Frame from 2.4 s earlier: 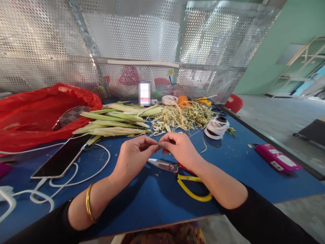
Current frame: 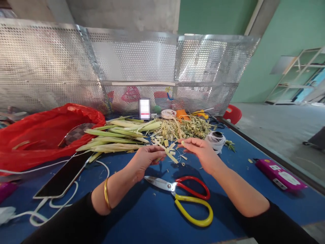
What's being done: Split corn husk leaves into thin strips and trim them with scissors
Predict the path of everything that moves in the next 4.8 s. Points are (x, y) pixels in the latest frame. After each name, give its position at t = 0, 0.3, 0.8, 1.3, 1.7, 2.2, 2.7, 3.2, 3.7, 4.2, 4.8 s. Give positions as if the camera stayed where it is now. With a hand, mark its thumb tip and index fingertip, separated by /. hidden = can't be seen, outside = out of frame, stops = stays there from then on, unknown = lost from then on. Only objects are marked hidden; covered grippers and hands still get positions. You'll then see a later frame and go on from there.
small woven corn husk piece: (168, 150) (156, 160) (158, 158) (155, 161) (156, 163) (157, 165) (159, 166) (159, 167) (155, 164) (161, 167) (160, 164)
left hand: (169, 153)/(166, 152) (157, 162)/(157, 160) (154, 155)/(158, 160) (157, 160)/(159, 159) (159, 162)/(161, 161) (158, 167)/(161, 164) (162, 165)/(164, 165) (162, 165)/(164, 166) (156, 161)/(160, 163) (162, 169)/(164, 173) (162, 164)/(163, 165)
right hand: (183, 144)/(180, 145) (164, 154)/(163, 156) (164, 156)/(162, 158) (163, 159)/(161, 162) (161, 162)/(160, 164) (162, 163)/(159, 167) (162, 163)/(163, 167) (162, 164)/(164, 169) (163, 169)/(157, 172) (163, 163)/(165, 167) (163, 160)/(166, 163)

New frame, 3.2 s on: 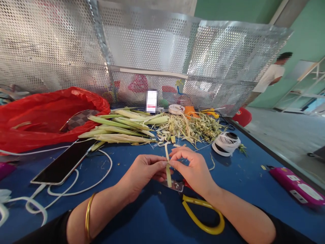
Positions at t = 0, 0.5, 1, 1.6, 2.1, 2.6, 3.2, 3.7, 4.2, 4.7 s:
left hand: (172, 163)/(173, 163) (166, 157)/(168, 159) (171, 167)/(173, 171) (173, 162)/(172, 162) (172, 161)/(170, 164) (169, 161)/(163, 163) (169, 163)/(165, 165) (169, 162)/(168, 163) (171, 162)/(166, 164) (174, 168)/(168, 161)
right hand: (171, 161)/(173, 166) (173, 166)/(166, 169) (173, 160)/(174, 165) (173, 157)/(176, 161) (174, 159)/(177, 164) (173, 158)/(175, 165) (171, 165)/(166, 164) (176, 163)/(172, 168) (176, 168)/(167, 167) (174, 163)/(171, 166)

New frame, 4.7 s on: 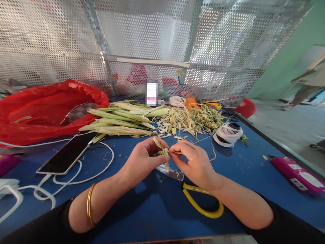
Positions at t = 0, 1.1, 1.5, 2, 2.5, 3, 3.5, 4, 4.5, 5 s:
small woven corn husk piece: (166, 152) (165, 157) (164, 159) (167, 158) (168, 153) (167, 154) (165, 154) (163, 154) (166, 153) (165, 150)
left hand: (174, 157)/(168, 151) (169, 153)/(164, 156) (167, 153)/(164, 158) (170, 153)/(168, 155) (172, 154)/(169, 153) (172, 156)/(169, 157) (168, 154)/(165, 155) (169, 154)/(166, 154) (166, 154)/(168, 155) (163, 151)/(164, 153)
right hand: (174, 153)/(171, 155) (174, 159)/(168, 160) (171, 158)/(169, 162) (174, 157)/(169, 157) (176, 151)/(174, 156) (171, 156)/(173, 159) (171, 155)/(168, 155) (173, 156)/(170, 159) (171, 153)/(174, 159) (178, 147)/(176, 153)

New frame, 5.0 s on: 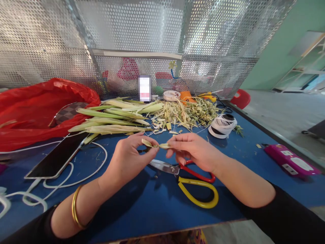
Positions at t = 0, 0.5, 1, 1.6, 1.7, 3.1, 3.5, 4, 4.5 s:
small woven corn husk piece: (157, 146) (152, 141) (173, 138) (166, 142) (159, 139) (155, 139) (147, 138) (149, 141) (152, 146)
scissors with red and yellow handles: (178, 173) (178, 173) (178, 173) (178, 173) (177, 172) (196, 146) (192, 168) stops
black spool of white string: (222, 126) (222, 126) (221, 125) (205, 127) (205, 127) (205, 127) (205, 127) (206, 128) (214, 127)
short piece of thin white string: hidden hidden (188, 140) (175, 148) (170, 154) (165, 142) (159, 141) (160, 148) (162, 147)
left hand: (156, 147)/(156, 149) (157, 140)/(156, 142) (177, 138)/(182, 139) (170, 140)/(169, 139) (162, 137)/(162, 135) (158, 135)/(158, 134) (150, 134)/(151, 134) (154, 137)/(153, 136) (157, 142)/(156, 143)
right hand: (170, 143)/(169, 148) (204, 130)/(200, 132) (199, 141)/(194, 146) (193, 176)/(189, 164) (200, 184)/(191, 175) (198, 150)/(197, 150) (202, 169)/(208, 167) (202, 125)/(207, 119) (212, 124)/(205, 110)

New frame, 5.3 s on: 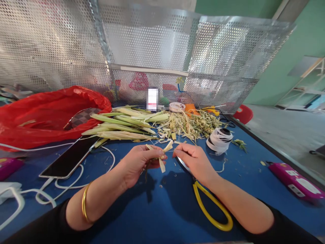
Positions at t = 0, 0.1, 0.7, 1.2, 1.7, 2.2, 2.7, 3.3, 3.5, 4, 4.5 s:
small woven corn husk piece: (161, 154) (160, 152) (166, 169) (169, 171) (168, 159) (165, 166) (170, 169) (171, 167) (172, 167) (168, 156) (163, 151)
short piece of thin white string: (170, 155) (169, 153) (171, 159) (173, 165) (172, 154) hidden hidden hidden hidden (171, 158) (165, 157)
left hand: (166, 153)/(164, 154) (165, 152)/(163, 153) (175, 171)/(173, 172) (177, 174)/(174, 174) (174, 159)/(172, 159) (172, 167)/(170, 168) (179, 175)/(176, 170) (175, 172)/(173, 170) (170, 172)/(175, 167) (173, 159)/(171, 158) (167, 155)/(165, 153)
right hand: (174, 150)/(175, 159) (175, 153)/(174, 160) (174, 161)/(174, 167) (170, 157)/(173, 165) (169, 161)/(173, 168) (173, 161)/(170, 166) (174, 159)/(174, 165) (174, 156)/(174, 162) (174, 155)/(175, 163) (171, 153)/(174, 162) (170, 166)/(169, 174)

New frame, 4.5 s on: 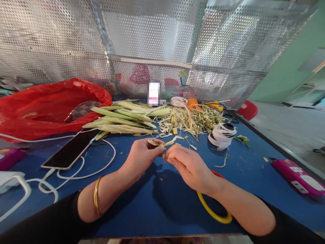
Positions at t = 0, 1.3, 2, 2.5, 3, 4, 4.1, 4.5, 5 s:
small woven corn husk piece: (163, 145) (170, 150) (161, 142) (164, 149) (170, 152) (164, 147) (164, 147) (166, 161) (172, 166)
short piece of thin white string: (165, 150) hidden (165, 149) (166, 152) (172, 149) (165, 154) (165, 154) (170, 155) (175, 157)
left hand: (168, 148)/(165, 146) (172, 152)/(172, 150) (166, 145)/(163, 142) (169, 152)/(166, 151) (171, 156)/(172, 152) (169, 148)/(166, 146) (169, 150)/(166, 148) (172, 165)/(171, 164) (175, 169)/(174, 166)
right hand: (171, 159)/(169, 167) (173, 151)/(173, 153) (172, 160)/(171, 168) (176, 157)/(176, 167) (179, 143)/(179, 146) (167, 159)/(168, 167) (168, 160)/(168, 169) (176, 160)/(176, 168) (175, 148)/(173, 151)

